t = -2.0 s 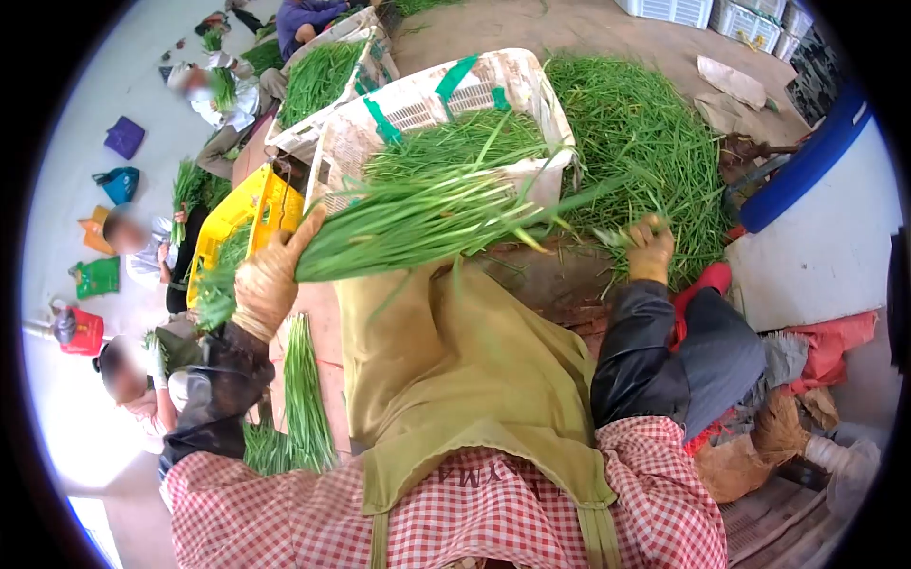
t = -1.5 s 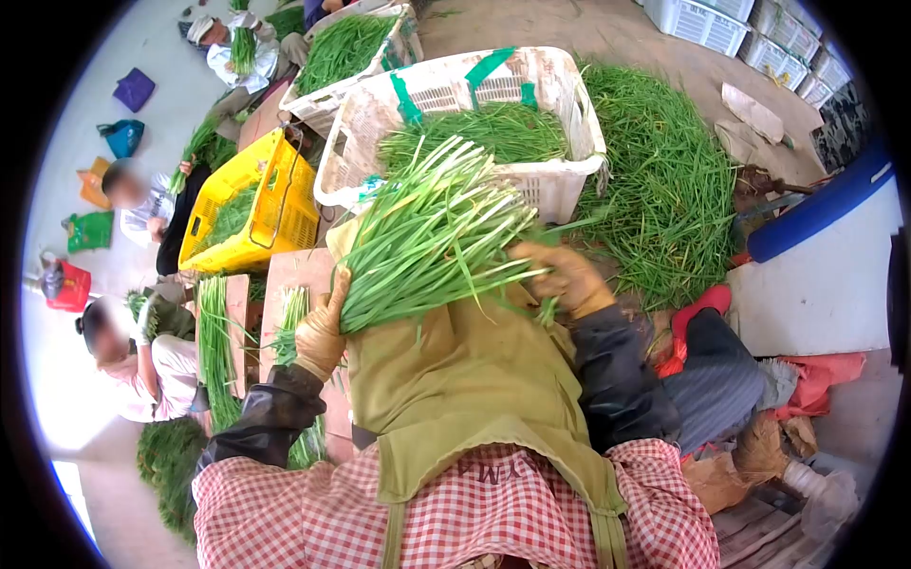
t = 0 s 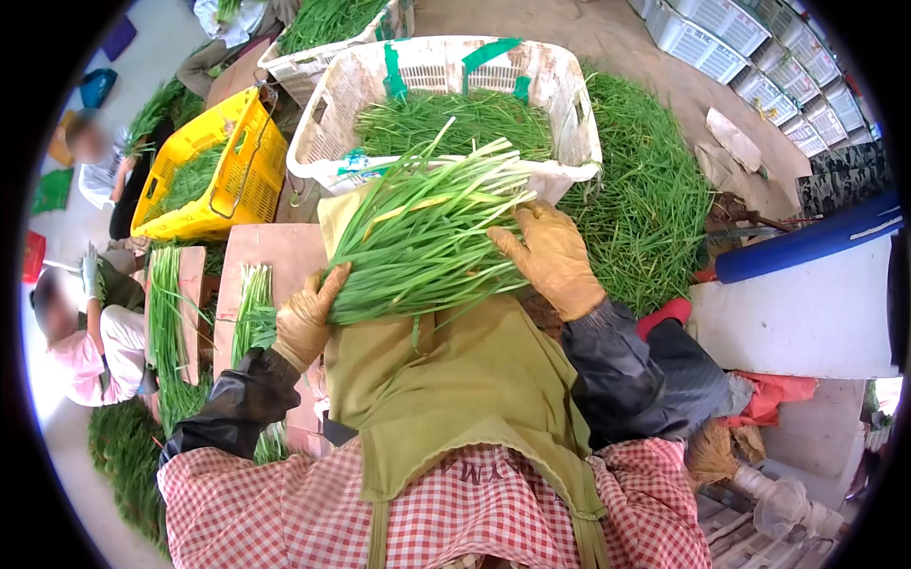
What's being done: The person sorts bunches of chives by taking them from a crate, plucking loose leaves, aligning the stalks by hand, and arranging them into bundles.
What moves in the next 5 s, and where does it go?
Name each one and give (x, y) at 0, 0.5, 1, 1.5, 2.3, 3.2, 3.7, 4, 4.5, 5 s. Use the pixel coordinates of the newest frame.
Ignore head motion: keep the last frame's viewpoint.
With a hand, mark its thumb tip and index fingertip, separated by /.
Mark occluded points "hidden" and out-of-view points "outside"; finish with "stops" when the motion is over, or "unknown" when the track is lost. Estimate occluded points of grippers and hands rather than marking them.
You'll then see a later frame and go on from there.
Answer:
bunch of green chives: (416, 249) (406, 251) (410, 251) (399, 255) (408, 246) (383, 262) (390, 262) (391, 266) (403, 274) (393, 280)
left hand: (325, 309)/(346, 264) (326, 309)/(336, 264) (325, 304)/(344, 256) (326, 301)/(338, 257) (321, 304)/(325, 257) (317, 310)/(325, 267) (320, 297)/(329, 256) (317, 284)/(333, 248) (323, 290)/(338, 255) (311, 294)/(326, 263)
right hand: (494, 232)/(513, 208) (469, 233)/(477, 232) (653, 238)/(653, 239) (466, 209)/(486, 197) (553, 217)/(545, 176) (443, 233)/(458, 236) (468, 226)/(516, 203) (419, 202)/(443, 203) (498, 180)/(515, 187) (657, 237)/(666, 234)

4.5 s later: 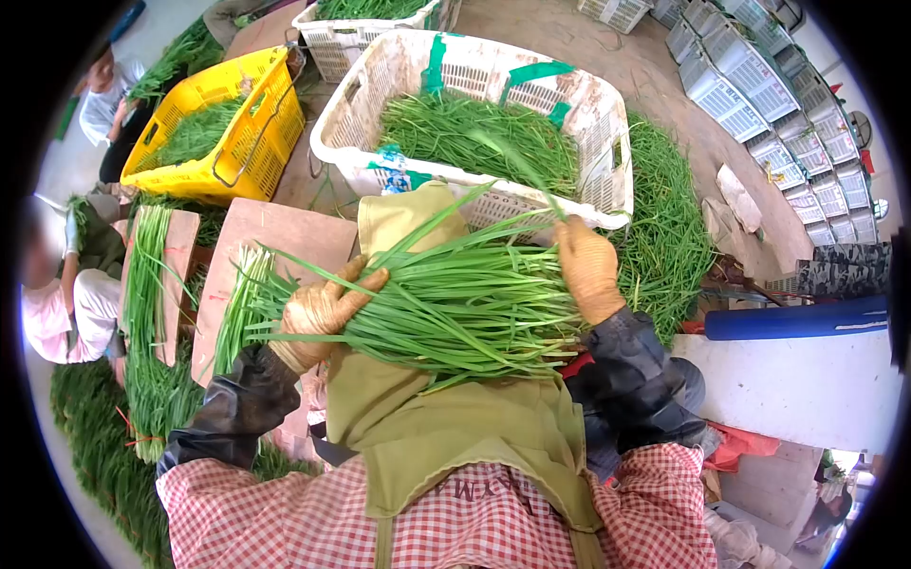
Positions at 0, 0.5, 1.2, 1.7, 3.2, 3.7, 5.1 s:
bunch of green chives: (444, 306) (434, 310) (421, 291) (443, 287) (462, 269) (455, 277) (452, 284)
left hand: (350, 306)/(377, 274) (335, 307)/(361, 279) (338, 320)/(344, 280) (354, 316)/(360, 292) (361, 292)/(374, 268) (376, 320)/(389, 279) (352, 328)/(380, 275)
right hand: (554, 226)/(565, 235) (666, 294)/(673, 293) (618, 232)/(623, 234) (625, 260)/(621, 257) (705, 262)/(708, 272) (526, 274)/(546, 259) (579, 193)/(572, 195)

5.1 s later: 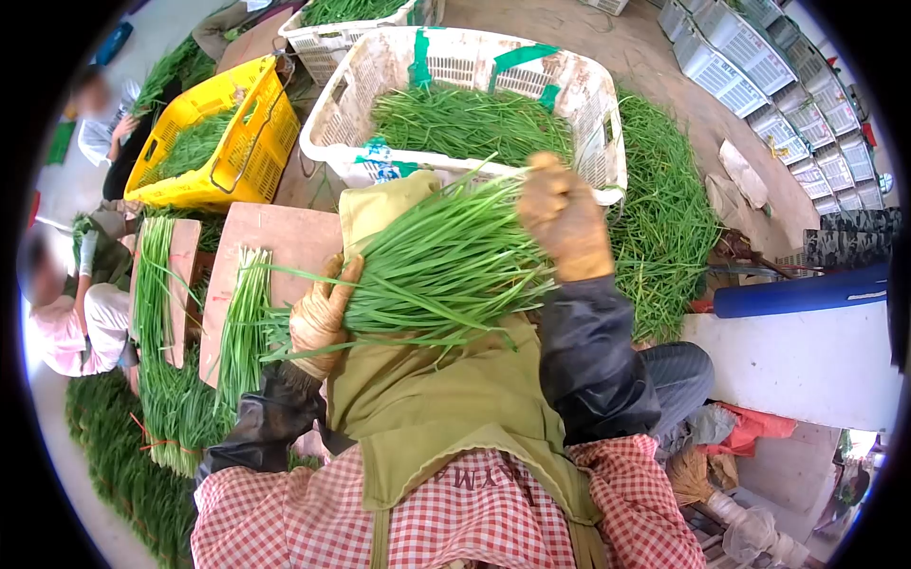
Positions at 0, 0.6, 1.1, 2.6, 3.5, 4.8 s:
left hand: (340, 315)/(360, 261) (342, 310)/(359, 260) (350, 308)/(354, 255) (350, 304)/(347, 259) stops
right hand: (552, 163)/(543, 165) (512, 194)/(505, 187) (629, 183)/(634, 182) (513, 243)/(511, 236) (657, 251)/(657, 252) (520, 251)/(506, 252)

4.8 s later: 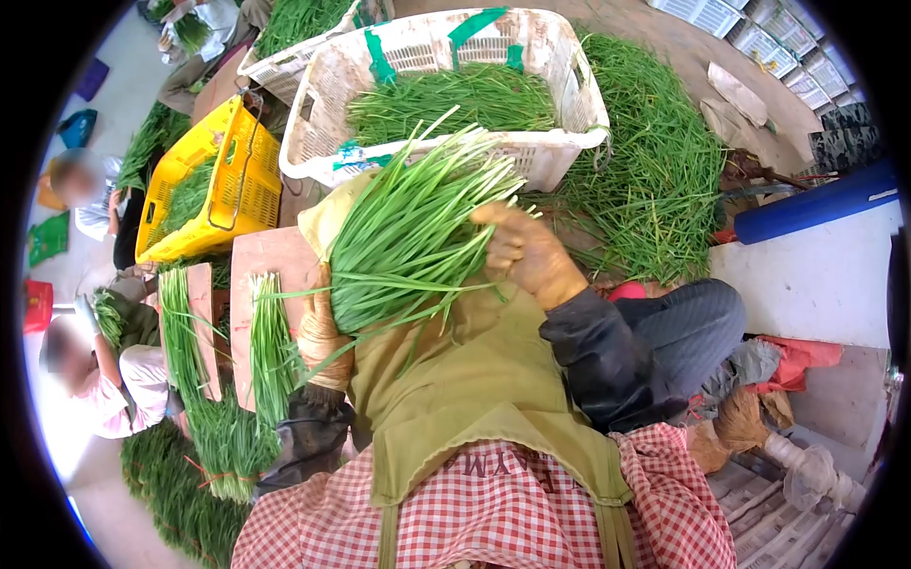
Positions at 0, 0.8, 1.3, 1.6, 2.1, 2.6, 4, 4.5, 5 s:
bunch of green chives: (406, 235) (402, 240) (400, 247) (411, 241) (418, 245) (418, 237) (410, 242) (423, 242) (430, 248)
left hand: (352, 309)/(324, 264) (344, 313)/(326, 262) (341, 313)/(328, 271) (345, 309)/(330, 259) (345, 302)/(342, 252) (342, 289)/(353, 249) (332, 332)/(336, 328) (328, 322)/(348, 306) (328, 317)/(345, 304)
right hand: (492, 211)/(481, 216) (394, 231)/(403, 227) (420, 186)/(407, 188) (488, 193)/(499, 184) (528, 257)/(535, 248) (553, 186)/(555, 177) (562, 226)/(555, 222) (521, 183)/(512, 156) (571, 176)/(553, 172)

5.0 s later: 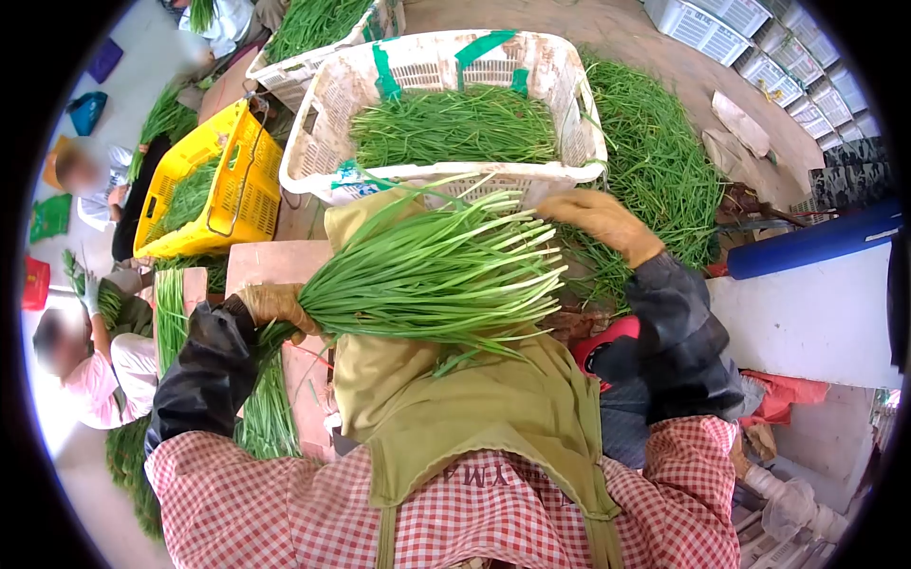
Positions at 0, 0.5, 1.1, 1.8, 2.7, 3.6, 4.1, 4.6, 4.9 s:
left hand: (318, 338)/(335, 326) (318, 349)/(333, 337) (326, 359)/(335, 344) (338, 355)/(346, 338) stops
right hand: (562, 216)/(544, 209) (568, 198)/(574, 197) (463, 215)/(465, 211) (513, 199)/(514, 181) (529, 230)/(528, 225) (620, 215)/(618, 208) (603, 204)/(606, 205) (527, 191)/(503, 200) (626, 173)/(611, 169)

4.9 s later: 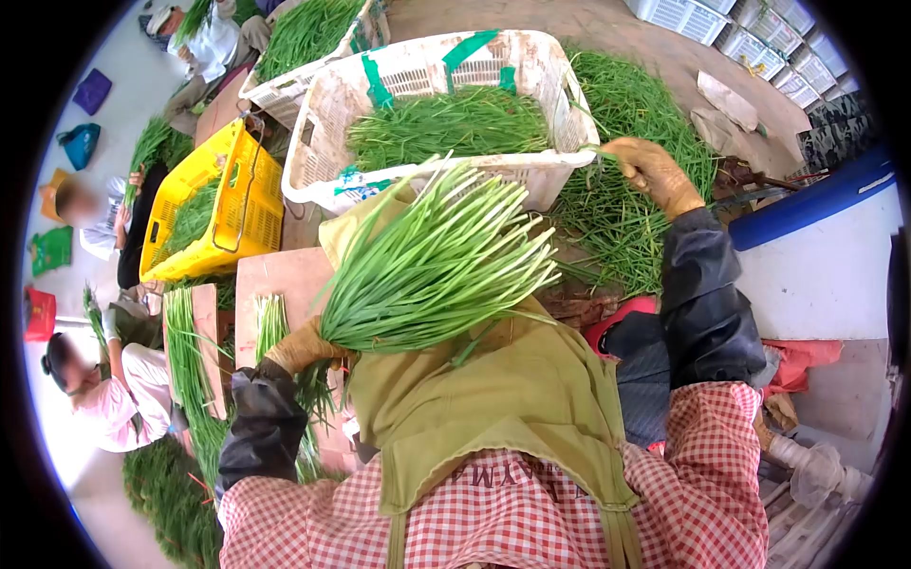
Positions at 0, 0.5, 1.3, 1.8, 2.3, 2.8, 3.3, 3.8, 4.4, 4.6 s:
bunch of green chives: (423, 270) (401, 244) (389, 246) (389, 241) (387, 245) (387, 247) (385, 243) (380, 240) stops
left hand: (354, 355)/(361, 339) (342, 355)/(358, 355) (346, 355)/(362, 359) (349, 346)/(355, 362) (352, 354)/(361, 362) (353, 355)/(357, 363) (346, 352)/(355, 365) (345, 350)/(346, 367) (344, 352)/(348, 365) (343, 353)/(356, 359)
right hand: (617, 149)/(602, 147) (609, 132)/(594, 140) (490, 225)/(497, 231) (518, 284)/(511, 280) (604, 249)/(602, 239) (522, 166)/(518, 166) (496, 178)/(493, 170) (525, 159)/(510, 175) (513, 176)/(516, 171) (568, 191)/(568, 187)

